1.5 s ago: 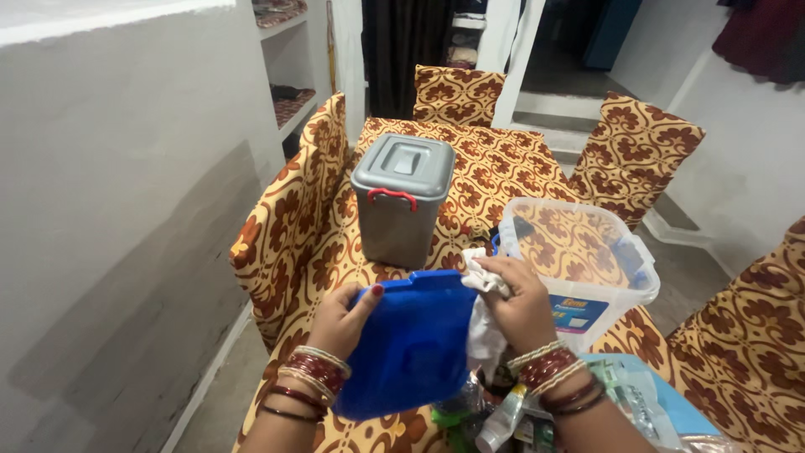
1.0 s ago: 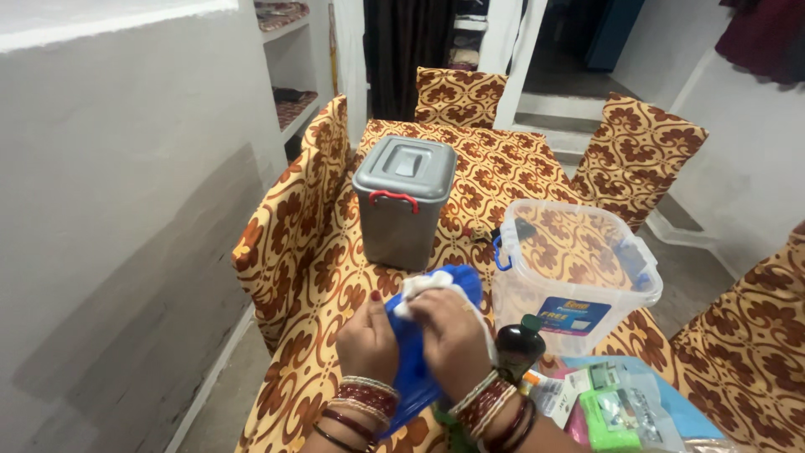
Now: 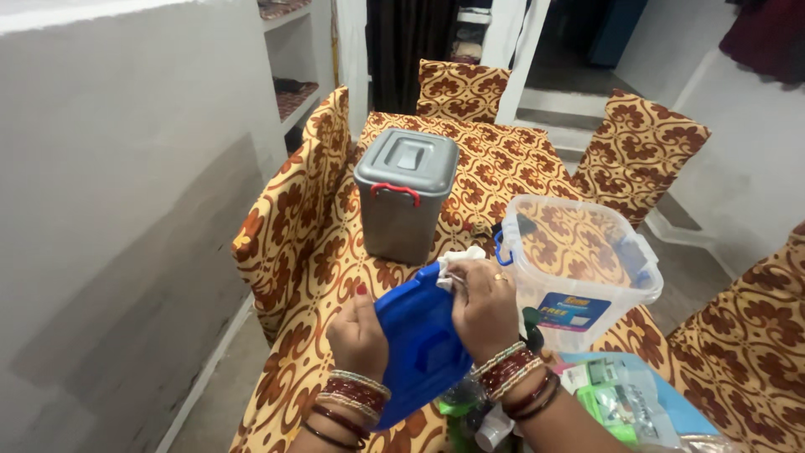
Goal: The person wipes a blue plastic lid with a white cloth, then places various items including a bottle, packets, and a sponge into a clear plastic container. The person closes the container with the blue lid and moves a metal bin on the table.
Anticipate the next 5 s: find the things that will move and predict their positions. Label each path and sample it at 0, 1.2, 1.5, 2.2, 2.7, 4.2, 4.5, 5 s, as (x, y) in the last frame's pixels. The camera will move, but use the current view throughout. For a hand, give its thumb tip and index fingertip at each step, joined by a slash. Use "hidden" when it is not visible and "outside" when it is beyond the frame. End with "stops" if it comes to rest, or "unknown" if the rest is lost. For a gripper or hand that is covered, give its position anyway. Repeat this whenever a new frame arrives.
blue plastic lid: (421, 346) (425, 334) (424, 336) (429, 336) (426, 325) (443, 342) (449, 331) (445, 333)
white cloth: (459, 267) (467, 278) (480, 273) (457, 286) (483, 278) (504, 316) (482, 277) (457, 290)
left hand: (359, 294)/(379, 326) (365, 301)/(379, 337) (357, 301)/(371, 335) (382, 294)/(389, 331) (353, 295)/(367, 330) (446, 326)/(442, 319) (456, 352)/(448, 331) (452, 354)/(442, 339)
right hand: (456, 280)/(454, 268) (457, 288)/(474, 269) (472, 269)/(492, 249) (470, 278)/(462, 264) (491, 269)/(484, 251) (425, 325)/(415, 302) (492, 265)/(472, 252) (463, 289)/(447, 272)

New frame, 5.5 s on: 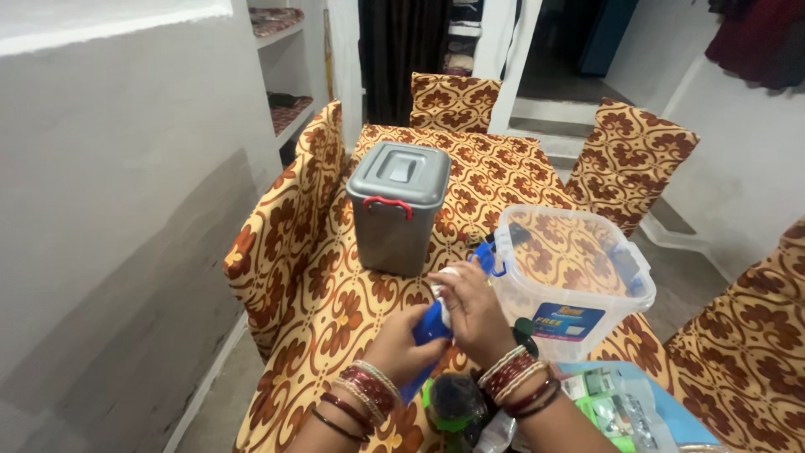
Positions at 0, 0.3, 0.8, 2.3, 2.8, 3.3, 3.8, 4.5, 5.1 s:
blue plastic lid: (436, 325) (436, 324) (442, 334) (427, 331) (431, 312) (427, 320) (437, 336) (418, 294) (419, 307)
white cloth: (444, 292) (447, 306) (444, 314) (488, 319) (447, 314) (435, 317) (480, 318) (458, 351) (423, 364)
left hand: (446, 344)/(441, 329) (434, 340)/(432, 325) (434, 354)/(436, 331) (398, 368)/(410, 330) (442, 325)/(435, 329) (441, 326)/(437, 334) (418, 333)/(431, 331) (351, 300)/(379, 302) (400, 333)/(406, 321)
right hand: (442, 290)/(435, 280) (450, 297)/(449, 291) (444, 307)/(447, 302) (492, 246)/(481, 263) (432, 277)/(430, 275) (421, 277)/(417, 273) (485, 225)/(481, 221) (432, 332)/(418, 300) (450, 311)/(443, 302)

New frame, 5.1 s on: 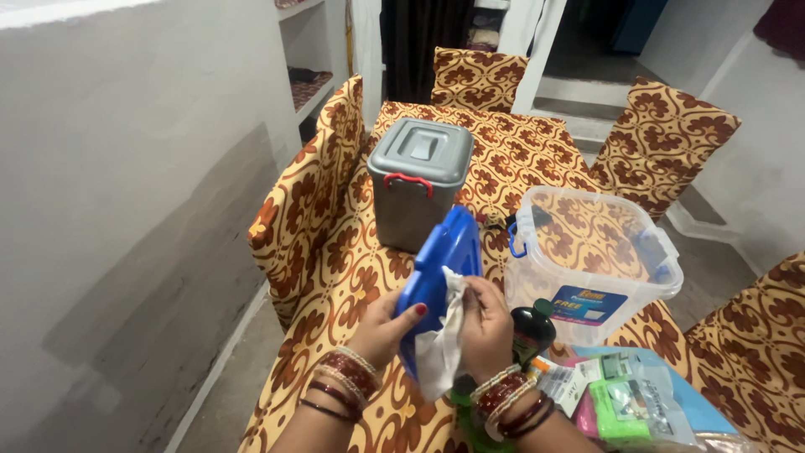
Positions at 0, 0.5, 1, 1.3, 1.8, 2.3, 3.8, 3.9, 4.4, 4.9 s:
blue plastic lid: (439, 284) (431, 316) (433, 324) (429, 331) (427, 329) (426, 270) (422, 285) (423, 291) (417, 310) (428, 314)
white cloth: (441, 340) (428, 368) (433, 366) (453, 353) (472, 325) (429, 339) (473, 337) (464, 351) (463, 322) (455, 337)
left hand: (419, 309)/(425, 298) (419, 338)/(424, 331) (418, 356)/(424, 321) (412, 356)/(419, 323) (408, 352)/(413, 318) (380, 307)/(377, 278) (355, 319)/(363, 298) (368, 326)/(372, 308) (372, 352)/(393, 332) (383, 361)/(405, 340)
right hand: (471, 289)/(464, 280) (428, 338)/(416, 324) (428, 335)/(418, 326) (451, 310)/(440, 305) (494, 273)/(490, 266) (445, 319)/(447, 302) (501, 298)/(508, 288) (479, 297)/(503, 286) (481, 274)/(485, 276) (431, 307)/(427, 286)

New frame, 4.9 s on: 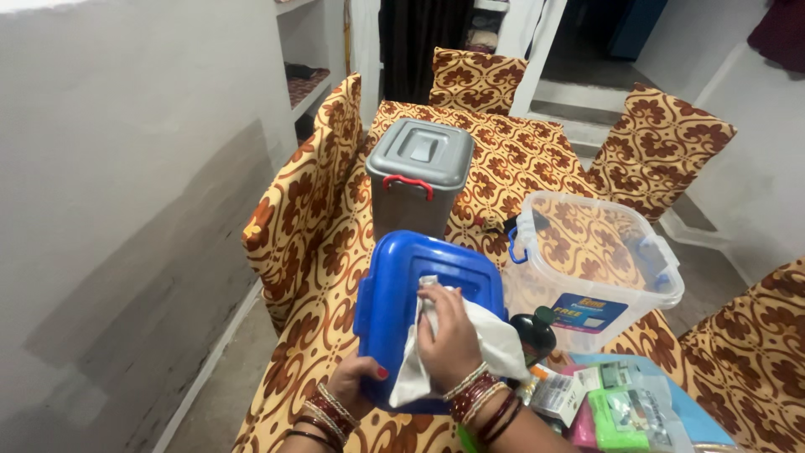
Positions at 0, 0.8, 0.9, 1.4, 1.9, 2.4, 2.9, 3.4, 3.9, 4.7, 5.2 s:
blue plastic lid: (425, 321) (425, 323) (427, 319) (436, 309) (427, 299) (431, 302) (439, 295) (443, 311) (421, 302) (430, 297) (431, 299)
white cloth: (453, 346) (438, 343) (440, 339) (462, 342) (464, 346) (454, 322) (471, 339) (481, 320) (422, 360) (483, 341) (420, 352)
left hand: (378, 370)/(401, 348) (378, 361)/(390, 331) (376, 361)/(388, 329) (383, 358)/(402, 327) (377, 350)/(391, 319) (373, 351)/(394, 319) (376, 337)/(399, 311) (376, 347)/(394, 318) (368, 339)/(380, 316) (377, 343)/(395, 306) (389, 335)/(403, 316)
right hand: (428, 315)/(425, 294) (434, 301)/(427, 286) (442, 293)/(436, 279) (438, 339)/(424, 323) (469, 330)/(456, 315) (469, 282)/(463, 267) (419, 334)/(413, 322) (498, 291)/(496, 277) (426, 340)/(439, 336) (481, 289)/(481, 269) (421, 329)/(426, 317)

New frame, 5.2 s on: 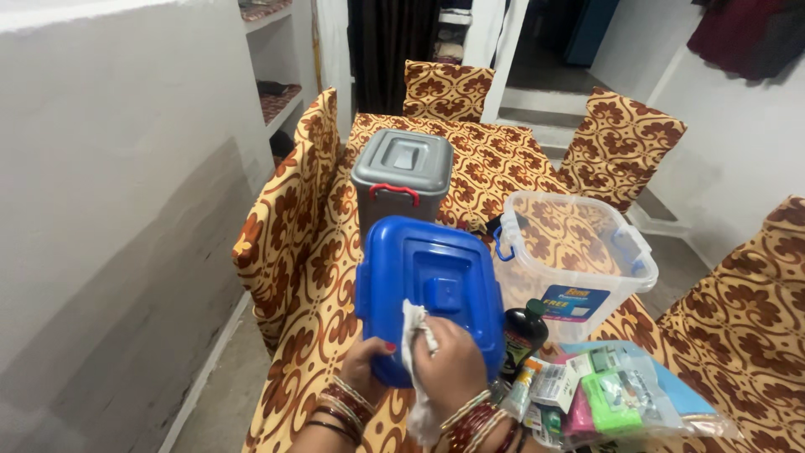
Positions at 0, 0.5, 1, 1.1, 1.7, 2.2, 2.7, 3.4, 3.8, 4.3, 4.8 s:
blue plastic lid: (430, 302) (426, 294) (441, 314) (440, 319) (426, 302) (399, 293) (425, 311) (388, 355) (387, 339) stops
white cloth: (418, 359) (418, 364) (445, 367) (450, 362) (415, 337) (446, 433) (446, 433) (446, 433) (446, 433) hidden hidden
dark bottle with green cap: (522, 337) (522, 337) (522, 337) (522, 337) (522, 337) (522, 337) (522, 337) (522, 337) (558, 327) (582, 323) (621, 306)
left hand: (391, 342)/(402, 322) (383, 323)/(390, 305) (404, 353)/(407, 325) (395, 352)/(399, 324) (376, 342)/(385, 319) (396, 359)/(399, 330) (413, 393)/(427, 370) (401, 421)/(414, 393) (518, 352)/(522, 317) (547, 337)/(554, 305) (560, 291)/(567, 270)
right hand: (422, 332)/(425, 321) (418, 354)/(408, 335) (433, 297)/(424, 278) (451, 272)/(441, 256) (428, 346)/(405, 321) (438, 362)/(437, 355) (466, 351)/(459, 348) (482, 358)/(479, 348) (544, 324)/(543, 307) (532, 337)/(528, 318) (550, 312)/(546, 291)

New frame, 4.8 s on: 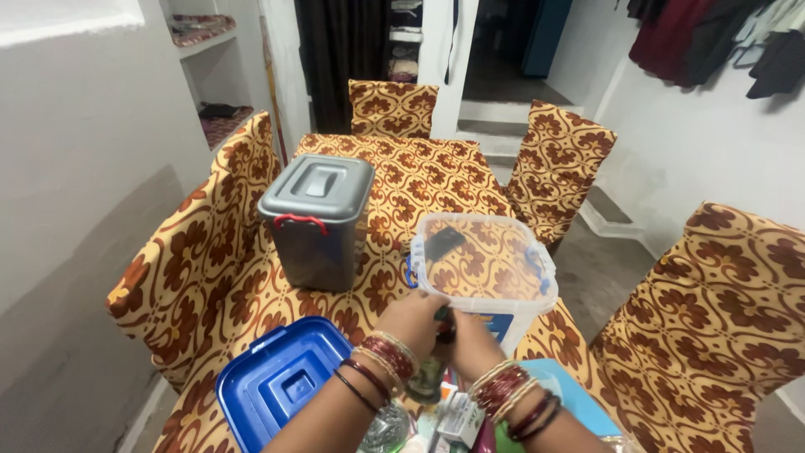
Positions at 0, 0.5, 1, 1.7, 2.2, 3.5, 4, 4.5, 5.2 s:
dark bottle with green cap: (434, 355) (483, 251) (473, 256) (466, 281) (465, 287) (462, 305) (462, 305) hidden hidden
clear packet of green and pink items: (535, 422) (535, 422) (535, 422) (535, 422) (535, 422) (530, 423) (532, 392) (544, 365) (538, 358)
clear plastic container: (482, 283) (482, 283) (482, 283) (482, 283) (482, 283) (482, 283) (482, 283) (479, 280) (464, 292)
left hand: (436, 326)/(444, 303) (484, 213)/(494, 197) (467, 244)/(471, 232) (447, 286)/(447, 276) (449, 288)/(448, 282) (518, 408)/(514, 344) (522, 361)/(520, 339) (490, 319)/(479, 300) (459, 327)/(459, 327)
right hand: (430, 348)/(430, 326) (475, 249)/(475, 225) (461, 268)/(460, 244) (457, 305)/(455, 301) (460, 300)/(455, 298) (534, 404)/(523, 364) (543, 368)/(551, 290) (568, 351)/(558, 337) (556, 324)/(544, 314)

